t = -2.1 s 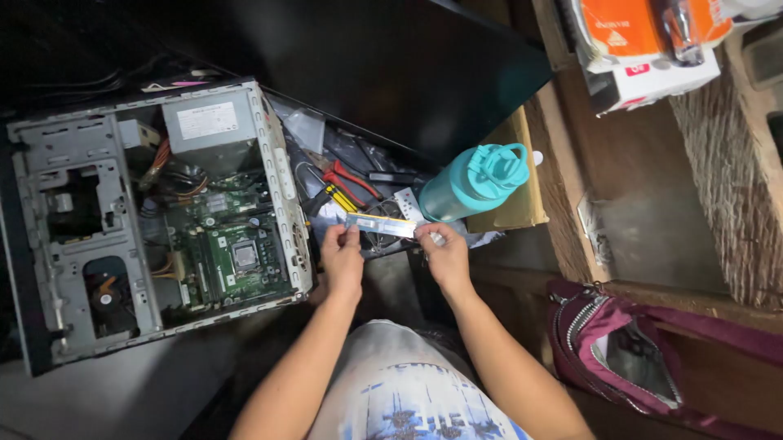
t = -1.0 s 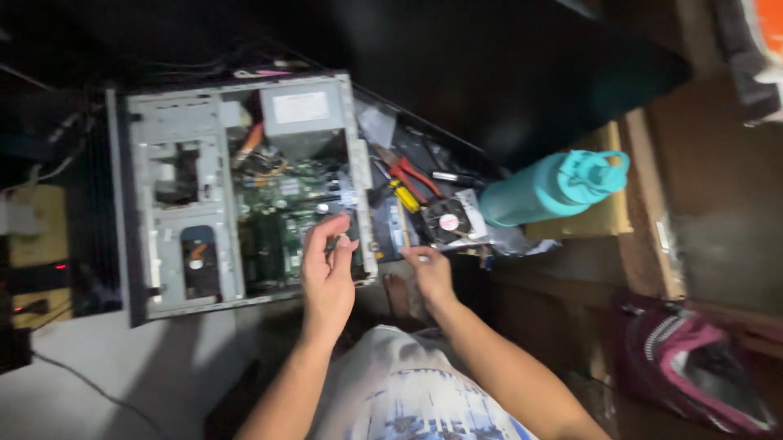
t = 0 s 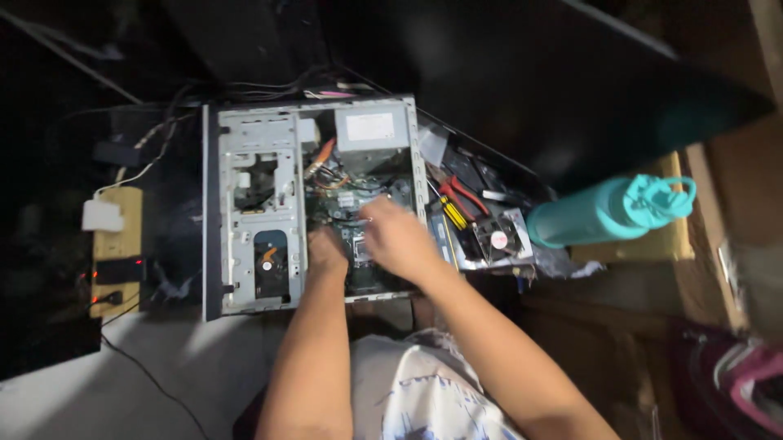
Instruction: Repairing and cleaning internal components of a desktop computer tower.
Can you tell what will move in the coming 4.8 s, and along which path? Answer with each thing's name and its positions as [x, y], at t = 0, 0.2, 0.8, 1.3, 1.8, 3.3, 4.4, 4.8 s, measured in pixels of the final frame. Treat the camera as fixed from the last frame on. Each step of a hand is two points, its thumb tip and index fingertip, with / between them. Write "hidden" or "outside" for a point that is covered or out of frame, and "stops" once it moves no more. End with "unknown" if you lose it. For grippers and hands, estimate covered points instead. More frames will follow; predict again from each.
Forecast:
green RAM stick: hidden hidden hidden hidden hidden [529, 313] [602, 325] [609, 333]
crumpled white tissue: hidden hidden hidden hidden hidden [578, 287] [641, 320] [693, 315]
left hand: [323, 224]/[318, 219] [319, 228]/[314, 225] [328, 244]/[325, 243] [323, 250]/[321, 247] [322, 253]/[320, 248] [526, 277]/[519, 281] [619, 295]/[605, 299] [628, 307]/[612, 308]
right hand: [370, 231]/[363, 218] [335, 218]/[335, 215] [335, 221]/[339, 215] [358, 290]/[357, 288] [342, 286]/[350, 288] [576, 287]/[569, 271] [641, 319]/[652, 306] [714, 320]/[722, 307]

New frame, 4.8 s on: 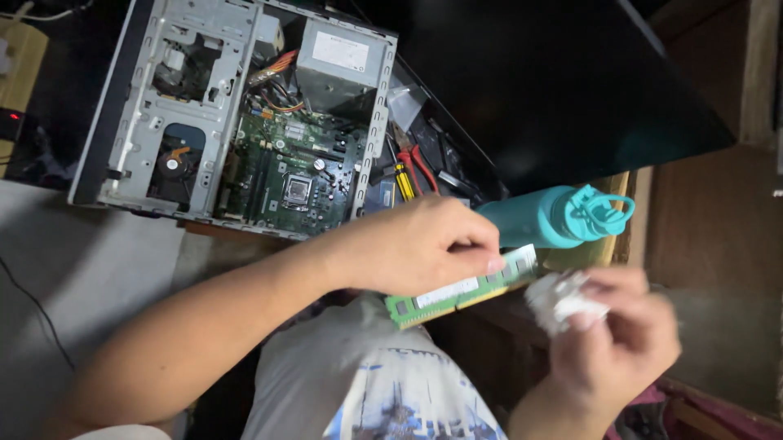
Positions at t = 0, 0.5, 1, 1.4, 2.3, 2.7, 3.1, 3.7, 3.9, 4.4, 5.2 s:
green RAM stick: [462, 287] [470, 283] [447, 253] [413, 219] [367, 193] [365, 200] [408, 215] [423, 234] [417, 253] [411, 225] [387, 196]
crumpled white tissue: [563, 301] [549, 299] [444, 273] [410, 255] [335, 217] [402, 193] [482, 205] [514, 222] [487, 264] [456, 258] [410, 251]
left hand: [494, 266]/[483, 269] [502, 259]/[486, 265] [478, 224]/[463, 228] [434, 188]/[423, 197] [381, 165]/[402, 172] [385, 174]/[404, 178] [410, 191]/[400, 200] [416, 224]/[411, 220] [409, 247]/[407, 241] [412, 226]/[403, 208] [406, 245]/[409, 236]
right hand: [579, 309]/[594, 299] [550, 299]/[575, 296] [440, 288]/[451, 272] [408, 251]/[414, 246] [338, 225]/[323, 198] [372, 224]/[378, 210] [486, 202]/[498, 196] [517, 219]/[525, 214] [496, 264]/[498, 258] [464, 263]/[467, 257] [390, 173]/[380, 160]

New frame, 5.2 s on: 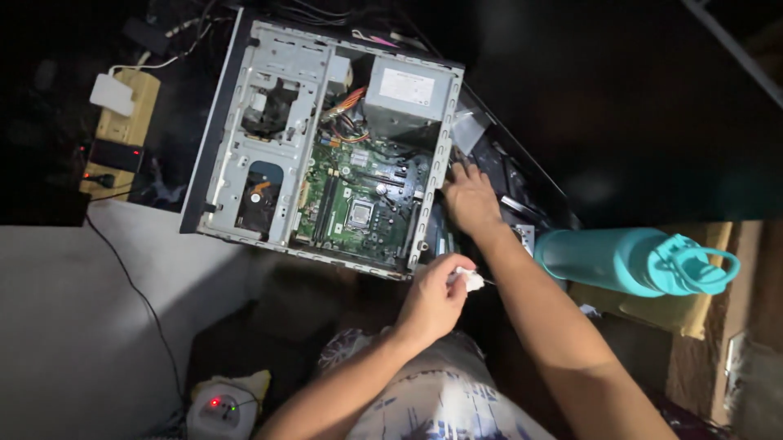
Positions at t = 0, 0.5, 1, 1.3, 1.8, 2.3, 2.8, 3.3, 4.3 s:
crumpled white tissue: [469, 279] [398, 226] [396, 140] [377, 73] [394, 78] stops
small black brush: hidden hidden hidden [405, 244] [381, 155] [403, 201] [412, 206] [413, 193] [368, 160]
left hand: [465, 275]/[469, 267] [389, 219]/[392, 209] [397, 137]/[398, 127] [383, 75]/[380, 47] [363, 84]/[361, 66] [365, 209]/[374, 197] [346, 189]/[353, 191] [343, 186]/[346, 184] [339, 199]/[341, 198]
right hand: [452, 197]/[443, 184] [455, 297]/[441, 257] [593, 387]/[599, 355] [407, 266]/[426, 239] [385, 165]/[395, 155] [407, 215]/[419, 213] [420, 218]/[428, 213] [423, 205]/[430, 199] [373, 170]/[379, 160]

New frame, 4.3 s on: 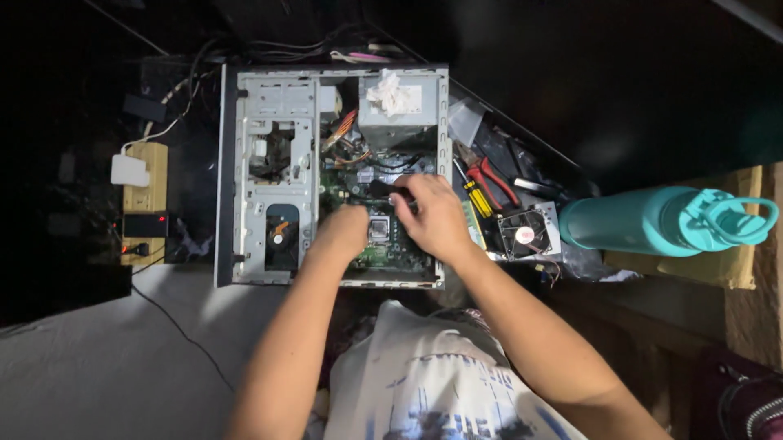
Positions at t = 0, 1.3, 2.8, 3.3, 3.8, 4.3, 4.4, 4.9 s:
small black brush: [387, 189] [388, 189] [389, 190] [430, 187] [368, 221] [381, 224] [383, 214] [422, 224]
square CPU chip: [379, 227] [379, 227] hidden [365, 214] [336, 201] [338, 208] [333, 209] [356, 223]
left hand: [360, 226]/[361, 224] [365, 231]/[371, 215] [386, 224]/[380, 216] [379, 218]/[359, 198] [323, 202]/[284, 160] [318, 201]/[303, 158] [314, 202]/[307, 156] [327, 206]/[355, 153]
right hand: [394, 198]/[398, 187] [397, 197]/[403, 184] [399, 199]/[406, 186] [422, 186]/[430, 174] [379, 230]/[376, 223] [388, 233]/[383, 218] [393, 230]/[386, 216] [426, 231]/[433, 218]

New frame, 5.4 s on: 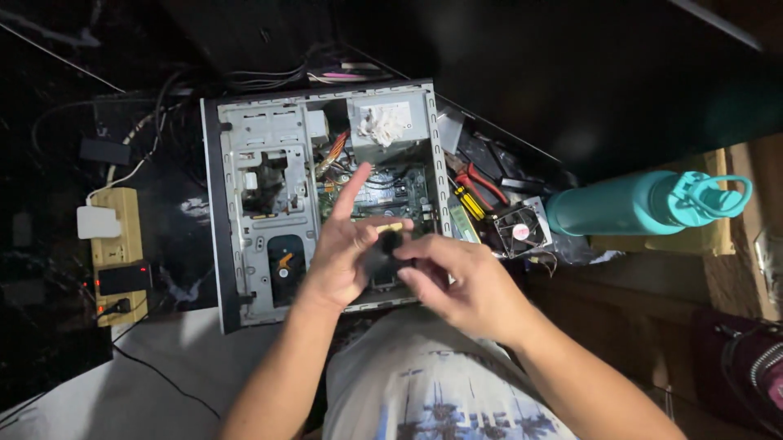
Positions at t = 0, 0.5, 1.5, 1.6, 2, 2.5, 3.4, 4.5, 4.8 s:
small black brush: [391, 248] [389, 254] [464, 244] [450, 240] [467, 232] [456, 270] [400, 223] hidden hidden
square CPU chip: [388, 229] [381, 233] [426, 270] [433, 273] [431, 275] [430, 278] [378, 238] [350, 212] [346, 214]
left hand: [366, 235]/[365, 168] [368, 235]/[373, 176] [422, 285]/[382, 197] [442, 294]/[393, 207] [448, 298]/[446, 255] [446, 292]/[421, 232] [362, 219]/[350, 187] [347, 215]/[320, 173] [339, 212]/[321, 171]
right hand: [412, 263]/[411, 242] [417, 264]/[414, 245] [481, 276]/[487, 253] [473, 264]/[476, 246] [488, 245]/[486, 226] [479, 270]/[476, 247] [422, 238]/[422, 218] [372, 241]/[367, 232] [387, 245]/[380, 238]

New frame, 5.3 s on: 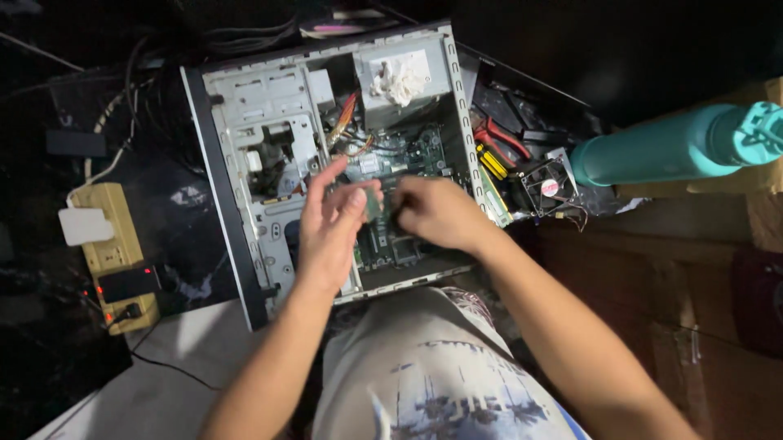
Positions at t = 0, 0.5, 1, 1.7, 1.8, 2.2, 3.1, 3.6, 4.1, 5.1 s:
open desktop computer case: [336, 171] [336, 171] [336, 171] [336, 171] [336, 171] [336, 171] [336, 171] [336, 171] [363, 184] [306, 213]
crumpled white tissue: [398, 79] [398, 79] [398, 79] [398, 79] [398, 79] [398, 79] [544, 105] hidden hidden [466, 170]
small black brush: [396, 200] [480, 242] [595, 244] [651, 262] [652, 263] hidden hidden hidden hidden hidden
square CPU chip: [369, 203] [423, 200] [519, 215] [535, 202] [537, 199] [544, 194] stops
left hand: [363, 195]/[348, 162] [440, 207]/[419, 154] [577, 227]/[555, 154] [604, 204]/[663, 151] [602, 203]/[660, 153] [618, 214]/[639, 156] [243, 214]/[208, 190] [189, 212]/[179, 194] [246, 208]/[267, 211] [175, 232]/[166, 204]
right hand: [409, 220]/[406, 208] [481, 246]/[480, 241] [581, 255]/[591, 212] [629, 257]/[630, 240] [630, 256]/[631, 241] [622, 239]/[615, 232] [541, 113]/[544, 111] [482, 174]/[490, 161] [471, 169]/[460, 172] [419, 187]/[411, 187]

